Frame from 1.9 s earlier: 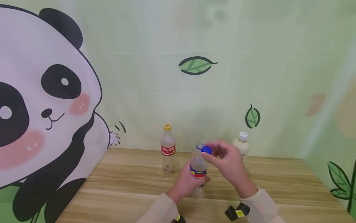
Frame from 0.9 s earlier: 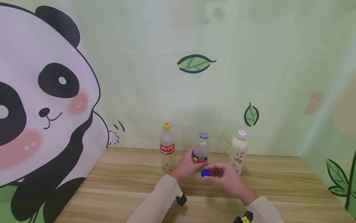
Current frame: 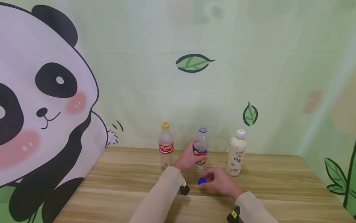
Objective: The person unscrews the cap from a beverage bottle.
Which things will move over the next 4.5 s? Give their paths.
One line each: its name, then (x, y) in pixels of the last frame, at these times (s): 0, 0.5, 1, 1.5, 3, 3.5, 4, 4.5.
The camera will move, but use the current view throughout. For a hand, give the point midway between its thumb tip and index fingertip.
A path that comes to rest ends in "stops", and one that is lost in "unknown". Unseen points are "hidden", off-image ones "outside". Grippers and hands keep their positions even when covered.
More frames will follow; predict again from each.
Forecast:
left hand: (201, 145) (201, 144) (200, 144) (199, 145) (191, 157) (193, 163) (208, 166) (218, 163)
right hand: (197, 177) (195, 178) (195, 179) (195, 179) (201, 165) (208, 159) (220, 152) (229, 140)

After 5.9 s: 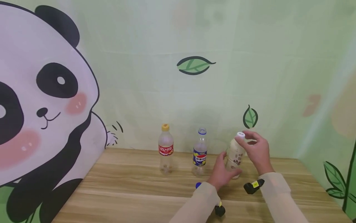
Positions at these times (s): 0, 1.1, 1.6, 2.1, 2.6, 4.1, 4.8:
cream milk tea bottle: (235, 157) (235, 158) (233, 160) (226, 165) (217, 169) (203, 178) (203, 182)
white bottle cap: (240, 135) (241, 136) (238, 136) (232, 140) (223, 144) (207, 152) (207, 156)
left hand: (227, 156) (230, 154) (229, 158) (222, 162) (215, 166) (205, 173) (205, 178)
right hand: (232, 133) (232, 133) (229, 134) (222, 138) (214, 141) (199, 151) (198, 153)

